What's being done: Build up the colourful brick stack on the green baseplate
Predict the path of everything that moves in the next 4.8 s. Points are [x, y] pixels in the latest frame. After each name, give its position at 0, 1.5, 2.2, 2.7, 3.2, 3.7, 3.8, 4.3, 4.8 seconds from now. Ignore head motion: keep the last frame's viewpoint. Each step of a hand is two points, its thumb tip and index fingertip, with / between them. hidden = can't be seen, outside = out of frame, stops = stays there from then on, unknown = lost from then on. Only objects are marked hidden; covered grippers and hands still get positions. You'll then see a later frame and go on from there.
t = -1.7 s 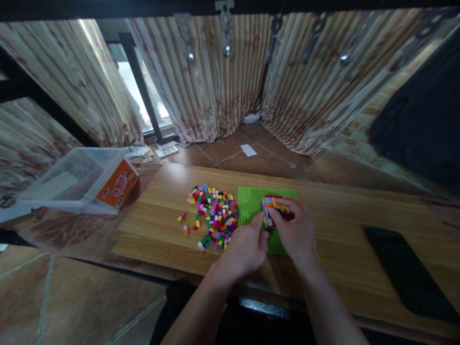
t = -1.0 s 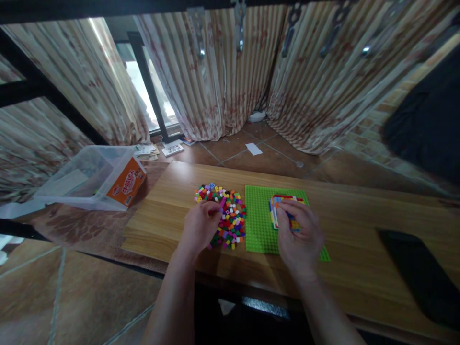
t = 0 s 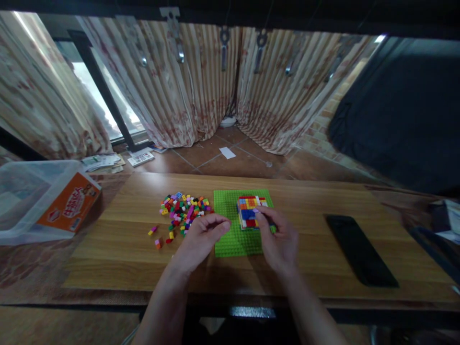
small pale pink brick: hidden hidden hidden hidden [200, 248] [240, 217] [239, 218] [243, 215] [252, 214]
left hand: [234, 224]/[233, 229] [235, 222]/[235, 225] [198, 209]/[199, 214] [188, 210]/[188, 214] [194, 210]/[194, 212] [200, 210]/[200, 213] stops
right hand: [259, 214]/[253, 211] [255, 209]/[261, 207] [228, 233]/[225, 236] [209, 251]/[206, 253] [200, 246]/[199, 251] [244, 215]/[240, 218] [242, 217]/[239, 220] [248, 216]/[244, 216] [256, 214]/[253, 215]

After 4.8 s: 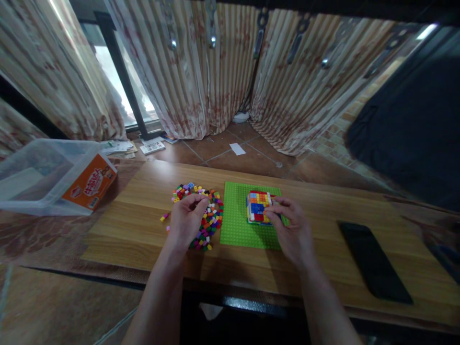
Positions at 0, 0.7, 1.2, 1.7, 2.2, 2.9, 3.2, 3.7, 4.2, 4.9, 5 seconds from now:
small yellow brick: [209, 246] [209, 246] [209, 246] [208, 248] [222, 236] [263, 210] [261, 210] [267, 207] hidden hidden hidden
left hand: [210, 200]/[212, 204] [212, 202]/[213, 204] [204, 200]/[206, 202] [196, 200]/[199, 203] stops
right hand: [268, 211]/[265, 212] [260, 207]/[262, 208] [279, 205]/[275, 206] [210, 247]/[209, 246] [224, 234]/[220, 237] [266, 212]/[262, 209] [263, 211]/[260, 211] [270, 209]/[267, 207] [265, 204]/[271, 197] [253, 218]/[250, 210] [232, 230]/[227, 227]

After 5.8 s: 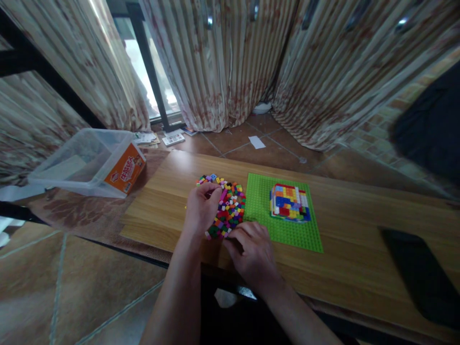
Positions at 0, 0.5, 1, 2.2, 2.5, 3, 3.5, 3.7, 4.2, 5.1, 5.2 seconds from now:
small dark green brick: [226, 239] [253, 221] [293, 206] hidden hidden hidden hidden hidden hidden hidden hidden
small red brick: hidden hidden hidden hidden hidden hidden hidden [238, 222] [266, 211] [279, 206] [281, 205]
right hand: [226, 239]/[228, 242] [254, 223]/[255, 222] [293, 208]/[294, 207] [295, 200]/[300, 195] [292, 199]/[298, 194] [278, 213]/[272, 209] [243, 222]/[241, 219] [240, 221]/[239, 222] [269, 214]/[266, 212] [282, 208]/[282, 205] [284, 207]/[284, 204]

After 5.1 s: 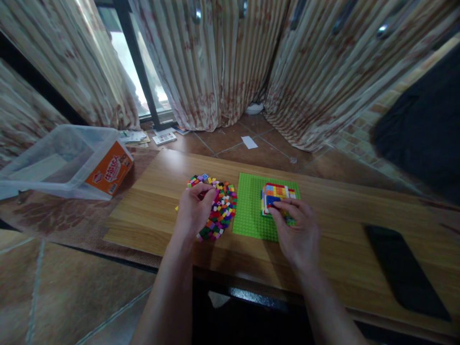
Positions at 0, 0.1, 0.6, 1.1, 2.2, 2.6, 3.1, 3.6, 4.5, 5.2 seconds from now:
right hand: [273, 208]/[273, 205] [275, 207]/[275, 203] [273, 200]/[274, 199] [271, 200]/[272, 200] [283, 200]/[275, 202] [236, 229]/[231, 228] [218, 238]/[216, 237] [218, 239]/[219, 238] [225, 236]/[217, 237] [223, 234]/[217, 232]

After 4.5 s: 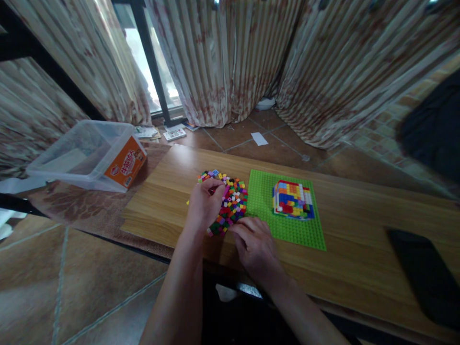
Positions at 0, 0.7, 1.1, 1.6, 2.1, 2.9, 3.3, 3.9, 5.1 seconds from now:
small yellow brick: hidden hidden hidden hidden [231, 224] [296, 204] [283, 203] [294, 202] [292, 203]
right hand: [235, 231]/[227, 232] [233, 230]/[227, 227] [233, 228]/[230, 231] [236, 229]/[227, 227] [239, 229]/[228, 223] [299, 209]/[296, 207] [285, 206]/[283, 205] [300, 203]/[300, 200] [313, 199]/[310, 194]

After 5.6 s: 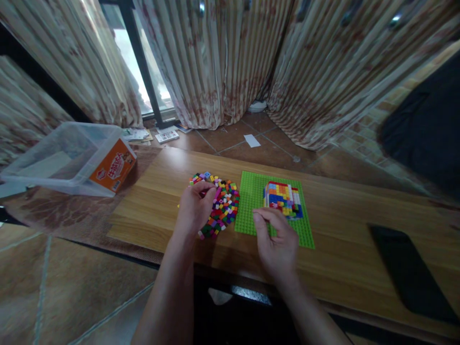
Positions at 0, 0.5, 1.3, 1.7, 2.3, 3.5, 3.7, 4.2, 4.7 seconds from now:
small magenta brick: [216, 232] [216, 232] [215, 236] [217, 235] [232, 221] [250, 215] [252, 215] hidden hidden
left hand: [214, 190]/[218, 193] [214, 190]/[217, 193] [214, 190]/[217, 193] [214, 190]/[217, 193] [224, 191]/[225, 192] [248, 216]/[247, 220] [245, 211]/[246, 214] [248, 220]/[244, 221] [221, 208]/[219, 212]
right hand: [258, 216]/[251, 215] [226, 231]/[221, 231] [215, 241]/[213, 236] [217, 235]/[219, 238] [234, 224]/[228, 221] [249, 216]/[249, 212] [254, 214]/[253, 213] [246, 213]/[247, 216] [241, 212]/[242, 207]

